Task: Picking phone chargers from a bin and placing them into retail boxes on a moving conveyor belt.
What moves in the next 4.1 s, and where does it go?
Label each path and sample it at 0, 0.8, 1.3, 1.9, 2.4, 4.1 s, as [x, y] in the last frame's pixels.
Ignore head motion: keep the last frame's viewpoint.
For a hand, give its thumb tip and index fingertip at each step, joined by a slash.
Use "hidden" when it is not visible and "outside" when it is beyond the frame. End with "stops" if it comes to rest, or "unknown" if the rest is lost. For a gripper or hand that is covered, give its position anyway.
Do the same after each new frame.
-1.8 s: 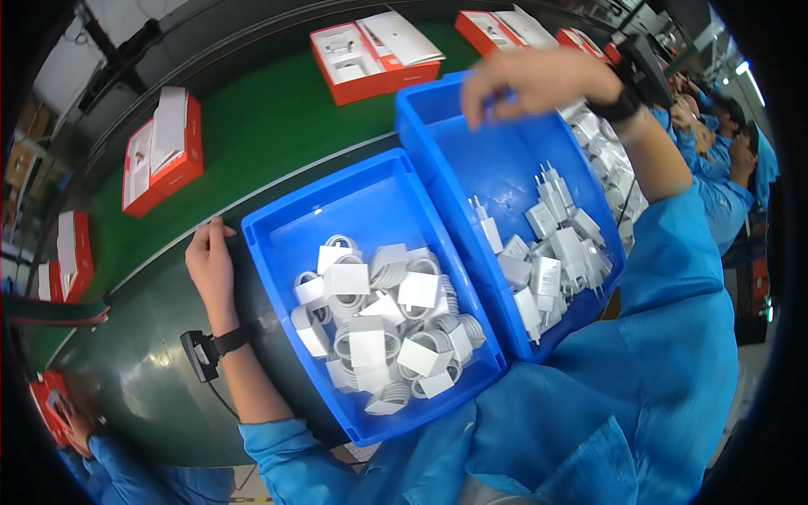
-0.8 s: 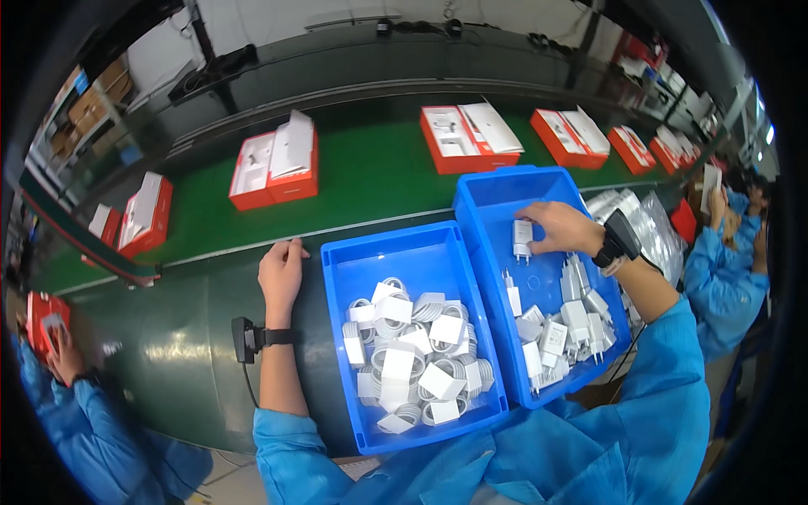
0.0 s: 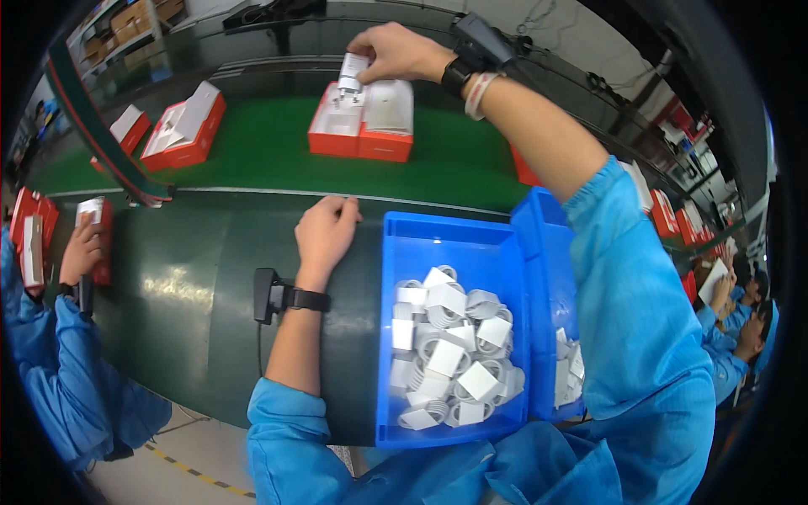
white charger plug: [352, 72] [385, 87] [415, 103] stops
coiled white cable in sleeve: [439, 278] [439, 278] [447, 265] [436, 259] [421, 116] [590, 178]
left hand: [352, 198]/[353, 217] [348, 196]/[350, 215] [349, 196]/[349, 216] [348, 194]/[345, 215] [346, 195]/[347, 215] [313, 199]/[308, 225]
right hand: [361, 78]/[354, 49] [356, 105]/[350, 106] [467, 281]/[457, 259] [460, 263]/[451, 250] [431, 125]/[426, 101] unknown

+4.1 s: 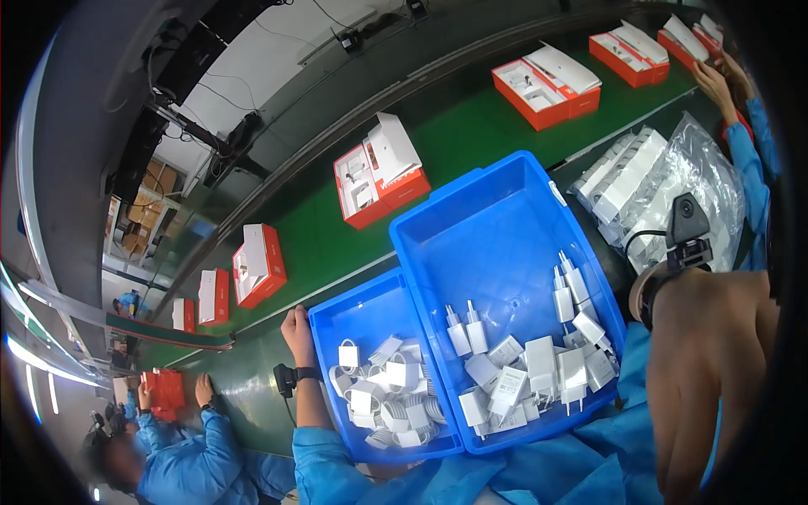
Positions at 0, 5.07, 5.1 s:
left hand: [299, 305]/[307, 321] [289, 323]/[300, 338] [290, 321]/[301, 336]

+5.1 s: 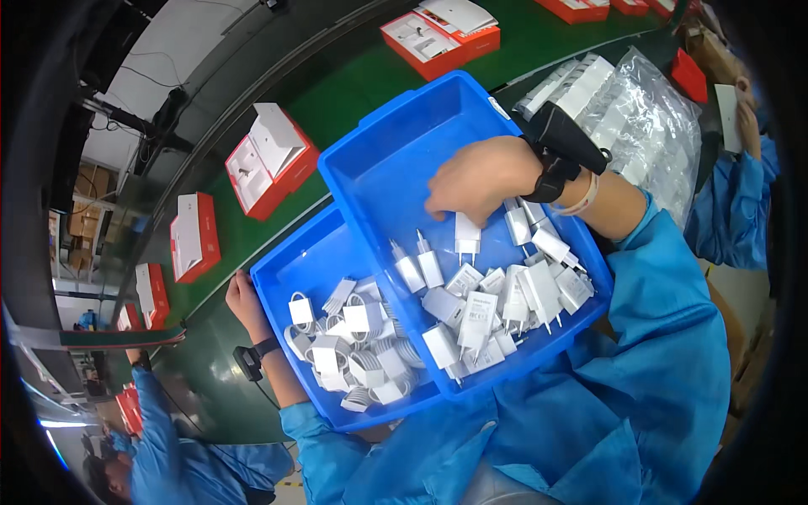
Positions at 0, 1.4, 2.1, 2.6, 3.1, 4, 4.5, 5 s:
white charger plug: [467, 234] [404, 102] [321, 90] [368, 59] stops
coiled white cable in sleeve: [340, 297] [340, 297] [340, 297] [340, 297] [335, 306] [339, 106] [365, 96] [270, 173]
left hand: [239, 270]/[253, 285] [252, 259]/[266, 266] [252, 261]/[268, 268] [250, 256]/[265, 264] stops
right hand: [467, 230]/[443, 214] [356, 144]/[335, 114] [303, 115]/[295, 99] [322, 265]/[335, 244] [358, 295]/[363, 268] [367, 99]/[366, 81] [395, 91]/[385, 80] [455, 253]/[432, 251]

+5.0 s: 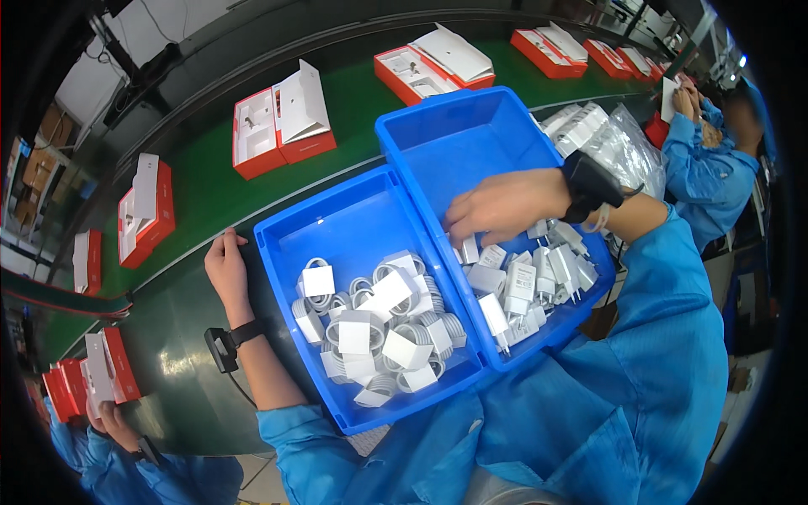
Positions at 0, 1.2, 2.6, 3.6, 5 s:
white charger plug: [467, 247] [496, 161] [333, 73] [368, 63] [368, 63]
coiled white cable in sleeve: [317, 280] [317, 280] [317, 280] [301, 283] [418, 87]
right hand: [487, 244]/[465, 240] [513, 175]/[485, 141] [333, 80]/[321, 64] [332, 285]/[323, 259] [544, 220]/[523, 218]

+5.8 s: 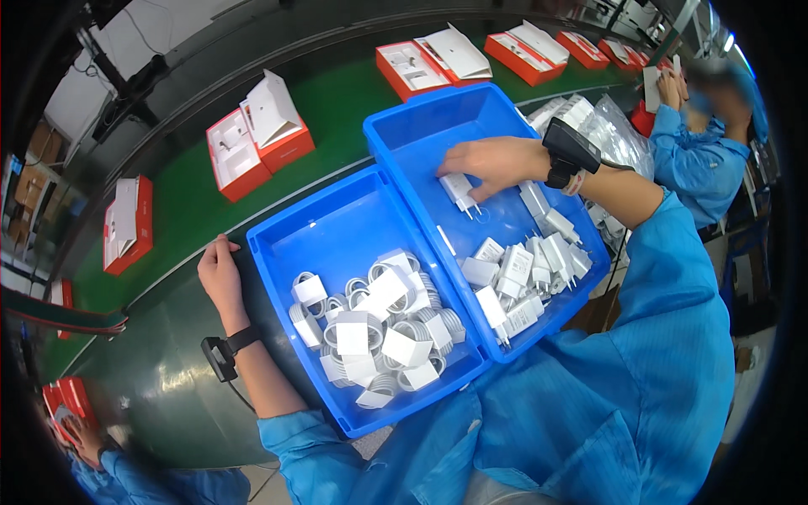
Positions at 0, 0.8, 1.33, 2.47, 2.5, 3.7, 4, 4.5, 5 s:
white charger plug: [458, 191] [240, 87] [268, 105] [345, 72] stops
white charger plug: hidden hidden hidden hidden hidden hidden hidden [484, 195] [429, 166]
coiled white cable in sleeve: [308, 290] [308, 290] [308, 290] [299, 281] [298, 280] [356, 101] [389, 91] stops
right hand: [474, 194]/[442, 173] [256, 82]/[231, 66] [280, 107]/[277, 99] [325, 280]/[310, 259] [327, 280]/[309, 260] [367, 103]/[362, 91] [484, 219]/[460, 203] [503, 209]/[470, 196] [440, 175]/[424, 152]

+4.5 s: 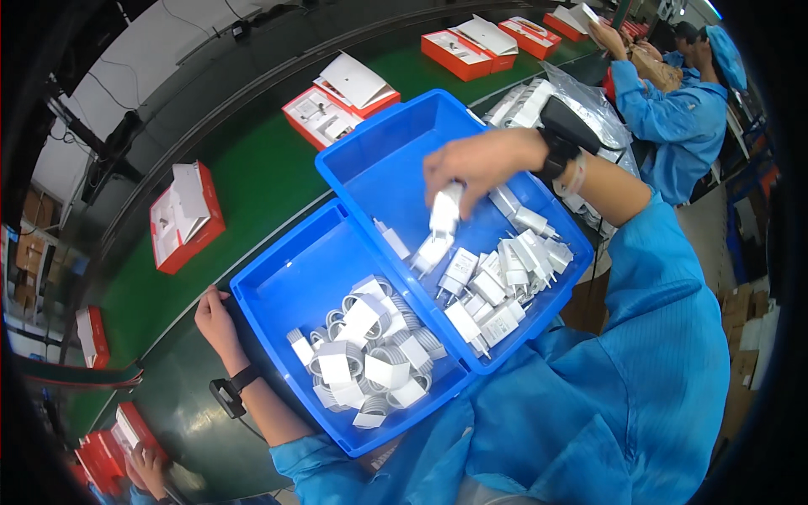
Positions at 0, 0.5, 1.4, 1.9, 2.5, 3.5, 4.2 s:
white charger plug: [446, 208] [405, 184] [254, 44] [214, 142] hidden [258, 129] [258, 129]
coiled white cable in sleeve: [362, 316] [362, 316] [362, 316] [362, 316] [362, 316] [243, 160] [250, 165]
right hand: [470, 218]/[435, 211] [405, 194]/[388, 173] [196, 72]/[180, 59] [191, 168]/[180, 153] [204, 221]/[199, 223] [246, 166]/[233, 154] [259, 161]/[252, 150]

